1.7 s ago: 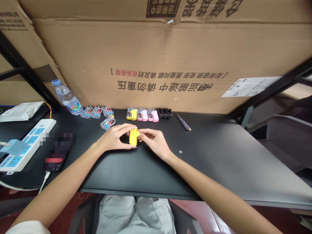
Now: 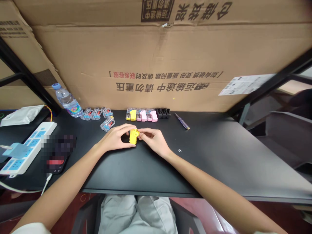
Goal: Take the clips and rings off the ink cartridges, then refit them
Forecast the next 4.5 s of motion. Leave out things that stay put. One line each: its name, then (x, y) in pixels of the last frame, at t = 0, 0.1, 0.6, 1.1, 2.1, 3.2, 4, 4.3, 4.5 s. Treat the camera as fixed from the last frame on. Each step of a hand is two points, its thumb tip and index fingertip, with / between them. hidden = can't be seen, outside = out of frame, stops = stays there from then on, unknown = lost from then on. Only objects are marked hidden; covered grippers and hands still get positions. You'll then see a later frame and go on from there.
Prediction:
yellow plastic clip: (134, 136) (133, 137) (134, 137) (134, 137) (135, 136) (141, 127) (139, 131) (143, 128) (141, 131)
clear cartridge with yellow tip: (108, 124) (108, 124) (108, 124) (108, 124) (108, 124) (108, 118) (122, 126) (131, 134) (131, 133)
left hand: (135, 145)/(138, 129) (134, 145)/(138, 129) (135, 145)/(138, 129) (134, 145)/(138, 129) (135, 140)/(141, 128) (113, 118)/(112, 113) (126, 128)/(123, 127) (134, 138)/(132, 133) (133, 139)/(132, 132)
right hand: (138, 134)/(136, 132) (138, 134)/(136, 132) (138, 133)/(136, 131) (138, 133)/(135, 132) (137, 135)/(136, 130) (141, 129)/(139, 127) (139, 131)/(138, 129) (144, 126)/(141, 127) (140, 132)/(140, 129)

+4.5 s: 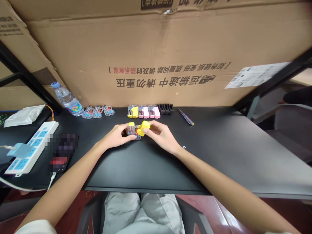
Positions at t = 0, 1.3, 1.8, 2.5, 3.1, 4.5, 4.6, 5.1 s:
clear cartridge with yellow tip: (133, 131) (130, 131) (130, 131) (130, 131) (130, 131) (133, 138) (136, 139) (137, 125)
left hand: (136, 136)/(135, 130) (136, 139)/(137, 129) (136, 138)/(137, 130) (135, 139)/(136, 131) (135, 140)/(136, 131) (130, 131)/(135, 131) (131, 132)/(137, 131) (135, 130)/(137, 124)
right hand: (143, 129)/(142, 127) (140, 135)/(142, 132) (139, 135)/(142, 133) (139, 135)/(142, 133) (137, 136)/(141, 132) (143, 136)/(145, 134) (145, 135)/(147, 133) (144, 132)/(148, 127)

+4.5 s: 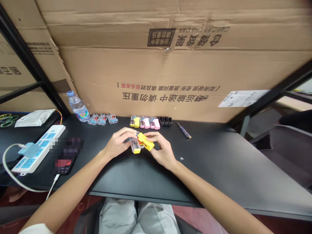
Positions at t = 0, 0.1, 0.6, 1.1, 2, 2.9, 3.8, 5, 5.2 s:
yellow plastic clip: (146, 142) (147, 141) (149, 137) (147, 137) (148, 136) (146, 138) (146, 140) (147, 140) (149, 136)
clear cartridge with yellow tip: (136, 145) (139, 146) (140, 133) (138, 133) (139, 133) (137, 131) (138, 134) (136, 135) (135, 133)
left hand: (133, 139)/(137, 139) (134, 140)/(139, 139) (137, 138)/(139, 132) (141, 139)/(139, 136) (141, 137)/(139, 135) (140, 137)/(135, 135) (139, 141)/(138, 135) (136, 137)/(138, 138) (135, 135)/(135, 135)
right hand: (145, 144)/(147, 143) (146, 143)/(148, 142) (145, 140)/(149, 136) (147, 136)/(144, 141) (147, 135)/(146, 141) (143, 142)/(146, 135) (144, 141)/(145, 140) (147, 140)/(148, 139) (149, 136)/(149, 131)

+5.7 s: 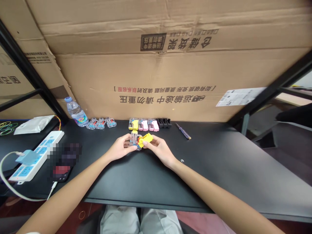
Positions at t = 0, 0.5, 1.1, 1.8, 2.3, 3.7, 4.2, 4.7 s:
yellow plastic clip: (146, 140) (147, 138) (145, 141) (145, 141) (144, 144) (144, 135) (143, 140) (147, 133)
clear cartridge with yellow tip: (136, 140) (133, 138) (134, 138) (135, 139) (138, 145) (135, 134) (138, 136) (135, 129)
left hand: (138, 147)/(137, 140) (137, 145)/(136, 138) (139, 147)/(138, 139) (139, 147)/(138, 138) (138, 145)/(139, 149) (134, 138)/(132, 142) (137, 141)/(135, 143) (135, 137)/(134, 141)

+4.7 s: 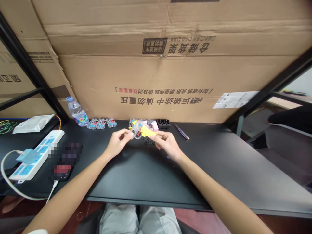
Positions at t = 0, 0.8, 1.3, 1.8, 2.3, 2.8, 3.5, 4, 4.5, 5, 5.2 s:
yellow plastic clip: (148, 133) (137, 131) (123, 129) (124, 126) stops
clear cartridge with yellow tip: (136, 129) (131, 127) (119, 127) (120, 125) stops
clear cartridge with red insert: (112, 122) (112, 122) (112, 122) (112, 122) (110, 122) (117, 129) (128, 140) (125, 139) (124, 132) stops
black plastic clip: (160, 124) (160, 124) (160, 124) (160, 124) (160, 124) (160, 124) (162, 126) (166, 131) (141, 144) (139, 147) (140, 149)
left hand: (136, 137)/(135, 141) (131, 134)/(129, 141) (118, 129)/(114, 136) (126, 138)/(128, 131) (121, 134)/(116, 122) (117, 133)/(118, 134) (128, 140)/(130, 141) (128, 138)/(129, 137) (143, 156)/(140, 137) (138, 156)/(140, 140) (138, 158)/(140, 142)
right hand: (147, 138)/(146, 140) (142, 141)/(142, 138) (142, 143)/(141, 140) (142, 145)/(140, 144) (143, 144)/(140, 143) (163, 128)/(160, 126) (164, 129)/(162, 124) (164, 131)/(167, 135) (141, 142)/(145, 149) (155, 133)/(157, 136) (155, 142)/(155, 144)

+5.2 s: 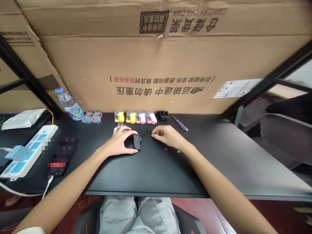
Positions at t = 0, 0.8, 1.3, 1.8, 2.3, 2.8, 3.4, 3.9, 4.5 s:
black plastic clip: (137, 142) (136, 140) (136, 141) (136, 141) (137, 143) (136, 137) (137, 137) (135, 138) (132, 134)
left hand: (135, 151)/(137, 135) (135, 150)/(137, 134) (136, 151)/(138, 134) (136, 151)/(139, 135) (136, 151)/(138, 135) (137, 147)/(135, 132) (137, 146)/(140, 127) (136, 147)/(137, 131) (134, 142)/(132, 127)
right hand: (153, 135)/(153, 136) (147, 144)/(145, 144) (140, 139)/(138, 135) (138, 139)/(139, 134) (138, 139)/(139, 132) (142, 136)/(139, 133) (138, 140)/(142, 144) (141, 138)/(140, 140) (139, 144)/(136, 146)

